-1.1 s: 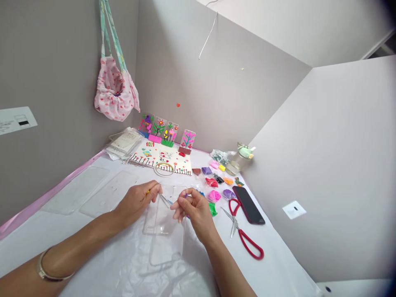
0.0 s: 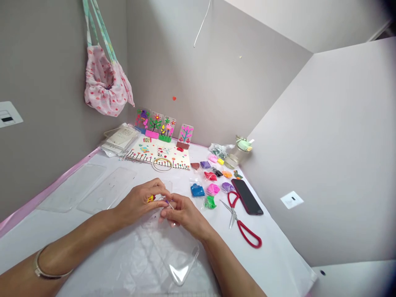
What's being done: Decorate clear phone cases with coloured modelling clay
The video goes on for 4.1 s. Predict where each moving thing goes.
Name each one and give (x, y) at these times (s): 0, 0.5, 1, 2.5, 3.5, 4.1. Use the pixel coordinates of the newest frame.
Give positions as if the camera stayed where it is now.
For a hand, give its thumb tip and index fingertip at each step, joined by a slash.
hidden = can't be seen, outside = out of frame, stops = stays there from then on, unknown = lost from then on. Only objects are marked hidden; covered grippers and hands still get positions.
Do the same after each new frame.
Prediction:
multicoloured clay lump: (151, 198) (147, 192) (149, 194) (139, 183) (132, 186) (126, 181)
clear phone case with clay traces: (173, 246) (172, 246) (169, 224) (167, 228) (179, 213) hidden
left hand: (169, 203)/(173, 200) (163, 188)/(162, 197) (166, 193)/(164, 192) (160, 181)/(157, 186) (148, 168)/(148, 166) (141, 165)/(138, 162)
right hand: (159, 212)/(160, 209) (158, 214)/(164, 208) (172, 194)/(174, 194) (167, 198)/(170, 198) (170, 197)/(165, 196) (163, 192)/(156, 194)

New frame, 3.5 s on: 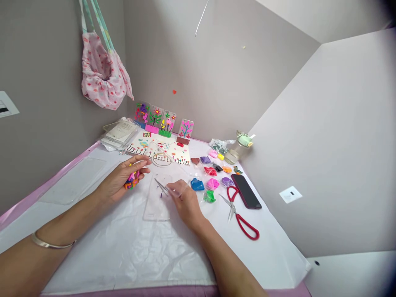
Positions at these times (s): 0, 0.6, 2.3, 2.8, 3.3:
multicoloured clay lump: (132, 179) (126, 174) (134, 179) (126, 173) (129, 176)
pink and blue sculpting tools: hidden hidden (180, 197) (180, 197) (156, 196)
left hand: (148, 162)/(147, 159) (141, 159)/(138, 156) (147, 167)/(149, 161) (136, 153)/(137, 151) (143, 160)/(144, 157)
right hand: (170, 190)/(165, 190) (163, 186)/(157, 188) outside (149, 260)/(149, 228) (148, 202)/(149, 185)

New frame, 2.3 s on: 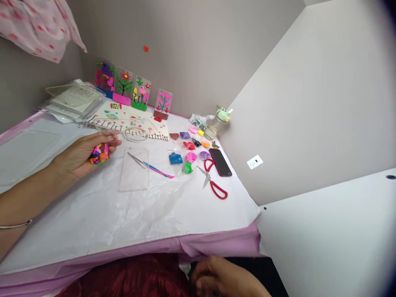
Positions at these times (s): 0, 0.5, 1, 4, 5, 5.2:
multicoloured clay lump: (99, 153) (86, 146) (90, 149) (81, 152) (22, 126) (12, 123)
clear phone case: hidden hidden hidden hidden (69, 85) (51, 76)
pink and blue sculpting tools: (158, 171) (158, 171) (131, 171) (166, 163) stops
left hand: (115, 139)/(117, 133) (97, 122)/(98, 120) (106, 130)/(109, 127) (96, 154)/(89, 152) (61, 107)/(61, 121) (52, 101)/(53, 118)
right hand: (202, 288)/(197, 292) (124, 225)/(122, 199) (119, 175)/(119, 159) (135, 176)/(130, 174) (122, 165)/(117, 166) (123, 169)/(116, 170)

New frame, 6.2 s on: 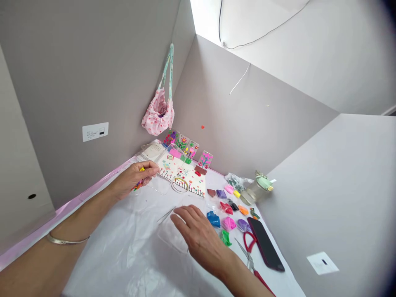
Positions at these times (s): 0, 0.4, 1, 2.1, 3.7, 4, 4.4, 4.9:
multicoloured clay lump: (140, 177) (138, 184) (139, 182) hidden hidden hidden (199, 224) (193, 213)
clear phone case: (173, 233) (167, 269) stops
clear phone case: (166, 172) (168, 160) (164, 178) (172, 210) stops
metal tweezers: (166, 216) (162, 219) (155, 192) (143, 187) stops
left hand: (160, 169)/(156, 176) (158, 167)/(153, 172) (160, 169)/(156, 175) (194, 198)/(213, 208) (177, 255)/(202, 226) (200, 215)/(213, 222) (191, 199)/(208, 213) (197, 211)/(203, 216)
right hand: (188, 229)/(168, 225) (179, 232)/(163, 223) (165, 198)/(157, 199) (184, 231)/(190, 205) (154, 265)/(164, 227) (186, 224)/(192, 205) (195, 219)/(188, 218) (182, 225)/(191, 204)

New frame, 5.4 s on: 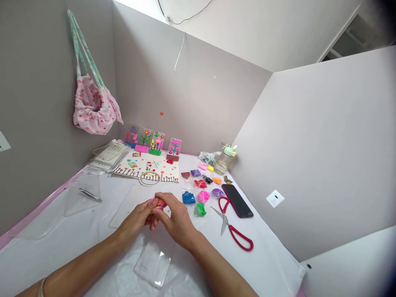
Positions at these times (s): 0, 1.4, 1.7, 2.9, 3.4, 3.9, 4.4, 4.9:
left hand: (161, 198)/(159, 215) (156, 193)/(152, 208) (162, 203)/(161, 203) (158, 199)/(160, 196) (159, 199)/(162, 192) (157, 198)/(155, 207) (160, 206)/(154, 209) (159, 206)/(167, 197)
right hand: (154, 209)/(152, 195) (149, 215)/(153, 193) (160, 203)/(157, 201) (160, 202)/(159, 202) (166, 197)/(164, 198) (157, 205)/(156, 201) (158, 204)/(159, 196) (164, 209)/(161, 189)

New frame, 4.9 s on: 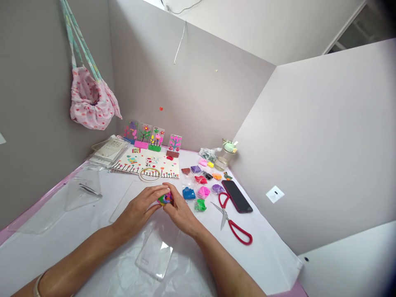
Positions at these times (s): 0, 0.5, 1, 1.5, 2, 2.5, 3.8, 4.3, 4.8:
multicoloured clay lump: (165, 198) (163, 197) (162, 194) (162, 196) (162, 196) (164, 197) (165, 196) (166, 208) (166, 196)
left hand: (160, 202)/(168, 192) (163, 201)/(162, 194) (160, 195)/(161, 195) (157, 191)/(159, 195) (159, 194)/(158, 201) (161, 201)/(163, 202) (161, 198)/(162, 196) (167, 213)/(168, 191) (164, 202)/(163, 192)
right hand: (165, 204)/(161, 184) (163, 196)/(165, 197) (163, 196)/(162, 192) (158, 201)/(158, 189) (160, 198)/(160, 192) (164, 195)/(165, 200) (174, 192)/(176, 193) (168, 195)/(171, 197) (166, 200)/(166, 196)

